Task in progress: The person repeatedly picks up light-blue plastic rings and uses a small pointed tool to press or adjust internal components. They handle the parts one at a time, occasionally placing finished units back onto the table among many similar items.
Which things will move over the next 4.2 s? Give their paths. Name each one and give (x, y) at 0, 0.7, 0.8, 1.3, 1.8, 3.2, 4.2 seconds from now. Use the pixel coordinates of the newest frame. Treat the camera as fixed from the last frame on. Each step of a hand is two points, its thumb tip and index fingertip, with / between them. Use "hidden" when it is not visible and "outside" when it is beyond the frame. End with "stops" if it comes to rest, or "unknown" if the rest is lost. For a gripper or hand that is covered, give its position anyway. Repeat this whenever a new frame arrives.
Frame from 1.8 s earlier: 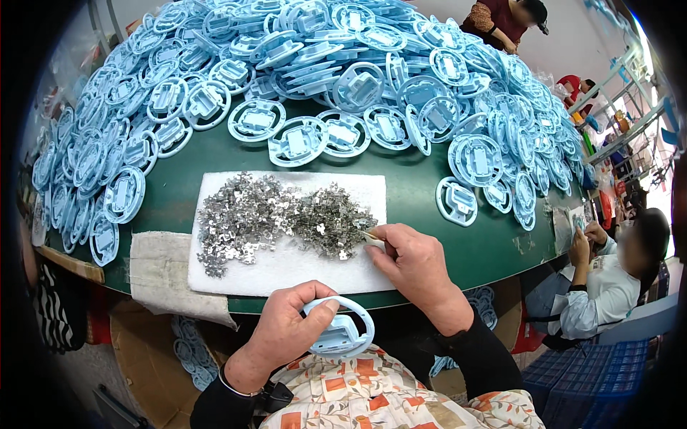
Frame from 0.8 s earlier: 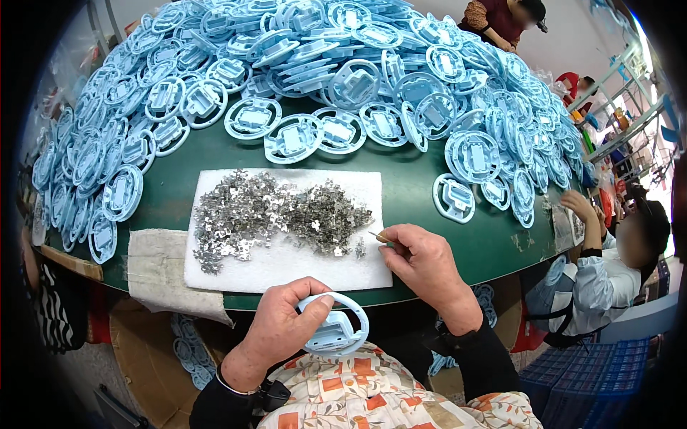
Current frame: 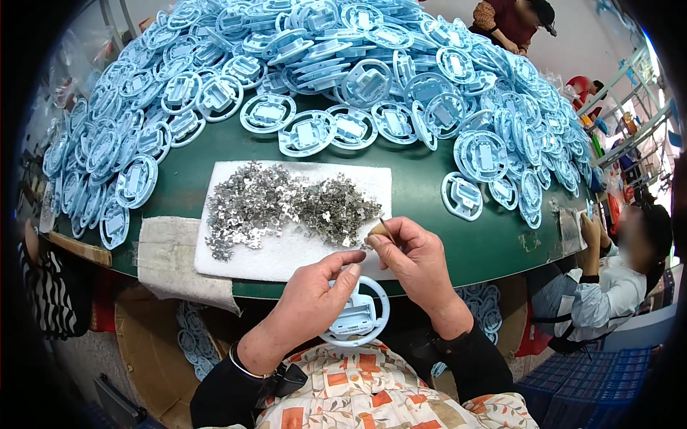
light-blue plastic ring: (352, 311) (282, 299) (286, 302) (338, 306) (330, 283) (337, 287) (341, 285)
small pointed metal tool: (386, 230) (336, 264) (333, 264) (379, 263) (376, 270) (376, 267) (368, 258)
small metal clip: hidden hidden hidden (351, 261) (362, 271) hidden hidden
left hand: (356, 270)/(360, 259) (256, 250)/(272, 256) (264, 253)/(279, 260) (344, 266)/(346, 267) (319, 254)/(328, 241) (336, 263)/(333, 242) (342, 260)/(337, 241)
right hand: (373, 242)/(373, 240) (354, 264)/(352, 255) (352, 264)/(351, 255) (360, 269)/(361, 255) (374, 276)/(375, 268) (367, 277)/(373, 275) (368, 271)/(378, 267)

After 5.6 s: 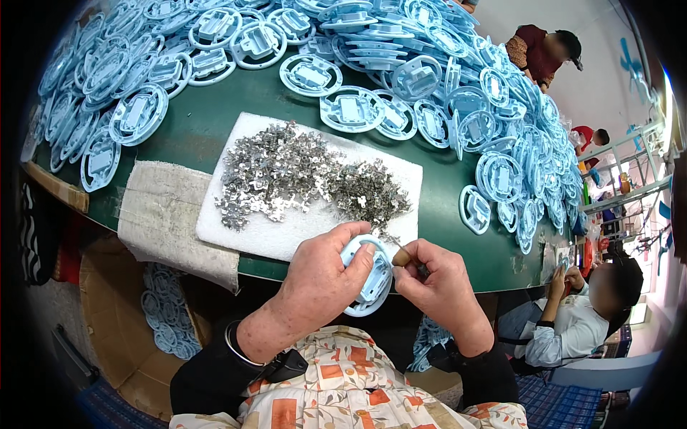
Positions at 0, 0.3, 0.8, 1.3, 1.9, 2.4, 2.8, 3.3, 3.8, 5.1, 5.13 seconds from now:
light-blue plastic ring: (363, 276) (362, 276) (364, 276) (361, 276) (375, 304) (341, 279) (344, 283) (327, 317) (281, 322) (324, 285) (323, 285)
small pointed metal tool: (406, 252) (398, 261) (400, 262) (418, 247) (427, 268) (415, 276) (405, 253) (331, 236) (238, 226) (370, 271) (367, 269)
left hand: (370, 251)/(363, 231) (368, 252)/(364, 233) (370, 252)/(365, 232) (367, 251)/(365, 231) (374, 296)/(391, 255) (339, 254)/(381, 258) (342, 263)/(377, 270) (310, 308)/(318, 269) (273, 296)/(289, 281) (319, 248)/(324, 243) (318, 248)/(323, 243)
right hand: (396, 273)/(401, 268) (388, 273)/(397, 270) (395, 274)/(404, 272) (403, 263)/(412, 255) (404, 276)/(391, 283) (386, 278)/(392, 255) (371, 277)/(372, 261) (320, 243)/(321, 229) (253, 235)/(252, 222) (354, 275)/(359, 269) (351, 275)/(357, 269)

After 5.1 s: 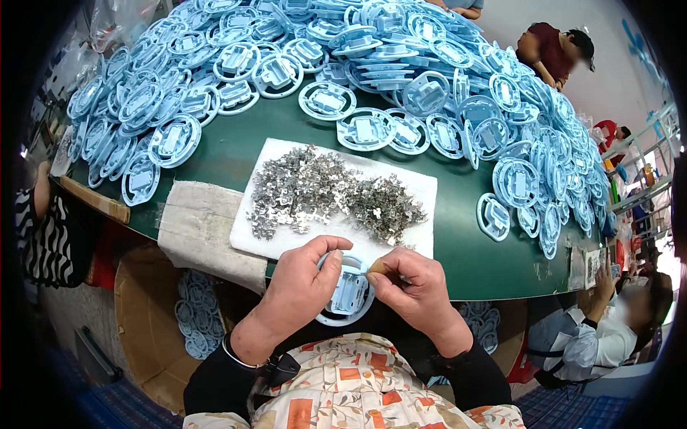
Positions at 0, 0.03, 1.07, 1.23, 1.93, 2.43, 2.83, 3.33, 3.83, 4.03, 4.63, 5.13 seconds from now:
light-blue plastic ring: (343, 290) (343, 290) (345, 291) (345, 291) (345, 292) (356, 299) (378, 300) (362, 296) (359, 293) (342, 296) (168, 315) hidden
small pointed metal tool: (384, 276) (382, 274) (374, 273) (376, 272) (383, 268) (388, 266) (421, 261) (412, 263) (406, 269) (424, 261) (468, 239) (455, 248)
left hand: (339, 256)/(345, 252) (338, 256)/(344, 252) (337, 252)/(343, 247) (337, 252)/(343, 247) (337, 251)/(345, 246) (343, 261)/(359, 257) (365, 279)/(386, 254) (370, 288)/(393, 293) (368, 295)/(396, 281) (338, 271)/(387, 284) (162, 306)/(170, 308) (358, 156)/(352, 136)
right hand: (370, 279)/(375, 274) (367, 280)/(373, 274) (377, 286)/(370, 261) (384, 288)/(367, 266) (386, 288)/(375, 277) (385, 279)/(379, 281) (421, 276)/(403, 280) (384, 280)/(391, 268) (383, 290)/(380, 269) (386, 287)/(375, 269) (461, 250)/(445, 244) (449, 253)/(437, 249)

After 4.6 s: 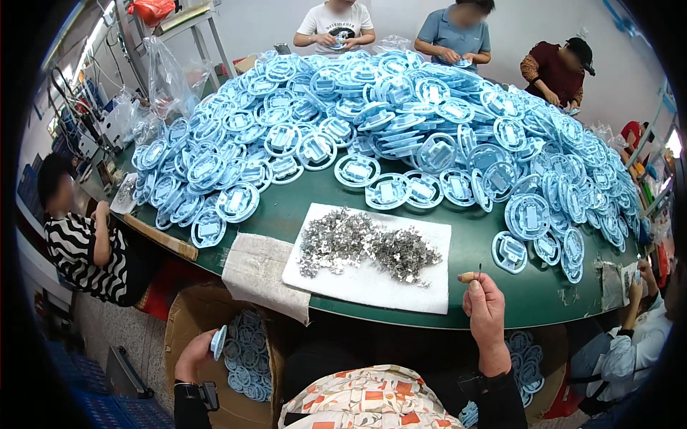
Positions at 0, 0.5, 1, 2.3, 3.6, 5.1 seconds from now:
light-blue plastic ring: (388, 191) (388, 191) (394, 185) (371, 339) (379, 316) (397, 299)
small pointed metal tool: (480, 273) (472, 283) (477, 283) (383, 270) (428, 275) hidden
small metal clip: hidden hidden hidden (374, 263) hidden (414, 327)
left hand: (215, 334)/(222, 337) (378, 213)/(374, 198) (384, 171)/(388, 174) (372, 320)/(383, 321) (389, 285)/(394, 287) (391, 296)/(388, 259)
right hand: (473, 283)/(461, 280) (465, 287)/(457, 285) (470, 287)/(459, 283) (384, 279)/(382, 270) (415, 286)/(416, 287) (425, 327)/(423, 324)

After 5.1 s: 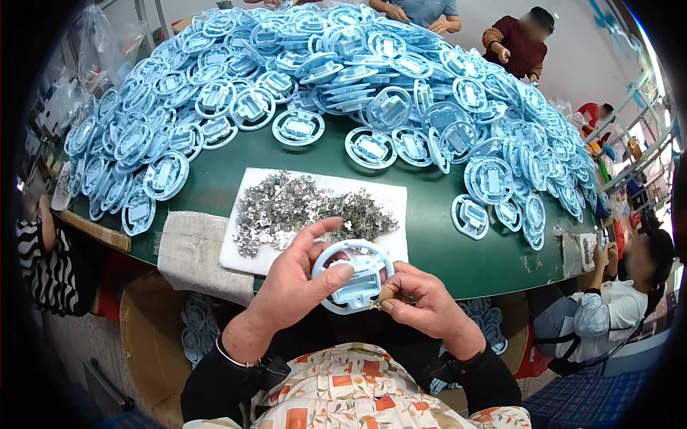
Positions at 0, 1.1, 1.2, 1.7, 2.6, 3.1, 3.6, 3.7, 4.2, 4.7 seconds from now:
light-blue plastic ring: (353, 277) (347, 287) (346, 287) (345, 288) (332, 286) (325, 286) (364, 308) (352, 297) (366, 310) (373, 316)
small pointed metal tool: hidden (376, 271) hidden hidden hidden hidden hidden (407, 273) hidden hidden
left hand: (345, 274)/(337, 229) (350, 272)/(338, 258) (344, 269)/(338, 258) (342, 266)/(339, 258) (334, 265)/(356, 258) (324, 263)/(352, 259) (362, 292)/(359, 277) (355, 280)/(352, 273) (378, 271)/(379, 276) (382, 274)/(386, 280)
right hand: (387, 305)/(385, 301) (376, 278)/(375, 266) (384, 282)/(377, 265) (391, 290)/(372, 267) (388, 283)/(377, 265) (348, 320)/(341, 288) (389, 304)/(386, 300) (393, 277)/(395, 269) (398, 279)/(395, 268) (396, 273)/(394, 267)

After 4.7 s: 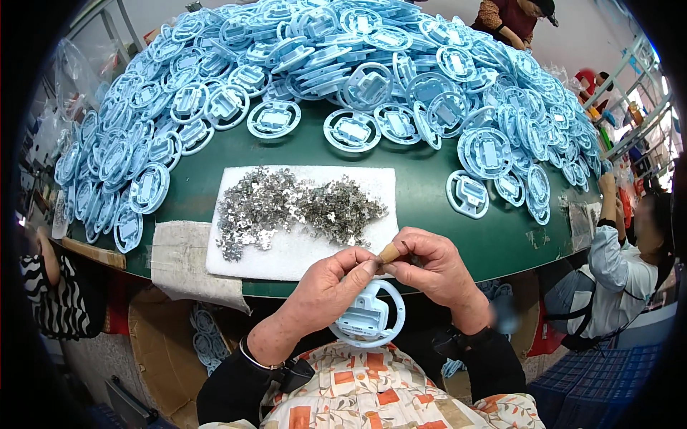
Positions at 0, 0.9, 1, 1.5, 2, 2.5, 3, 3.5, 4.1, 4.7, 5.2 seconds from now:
light-blue plastic ring: (366, 312) (327, 278) (327, 279) (329, 281) (333, 280) (345, 296) (320, 290) (318, 325) (285, 329) (285, 314) (304, 320)
small pointed metal tool: hidden (368, 264) (365, 265) (353, 264) (383, 258) (417, 249) (360, 250) (309, 249) (251, 257) (282, 255) (319, 262)
small metal clip: hidden hidden hidden hidden hidden hidden hidden hidden hidden (275, 258) (298, 275)
left hand: (372, 267)/(378, 272) (320, 260)/(317, 241) (322, 262)/(318, 243) (327, 266)/(322, 245) (321, 266)/(323, 243) (333, 273)/(345, 248) (319, 264)/(351, 271) (301, 307)/(317, 283) (268, 303)/(283, 292) (272, 265)/(287, 267) (297, 280)/(314, 272)
right hand: (387, 265)/(384, 259) (360, 274)/(363, 268) (360, 274)/(363, 268) (359, 274)/(365, 271) (362, 266)/(363, 263) (374, 268)/(360, 263) (345, 271)/(345, 253) (304, 258)/(300, 247) (261, 260)/(259, 251) (283, 259)/(280, 248) (326, 264)/(328, 259)

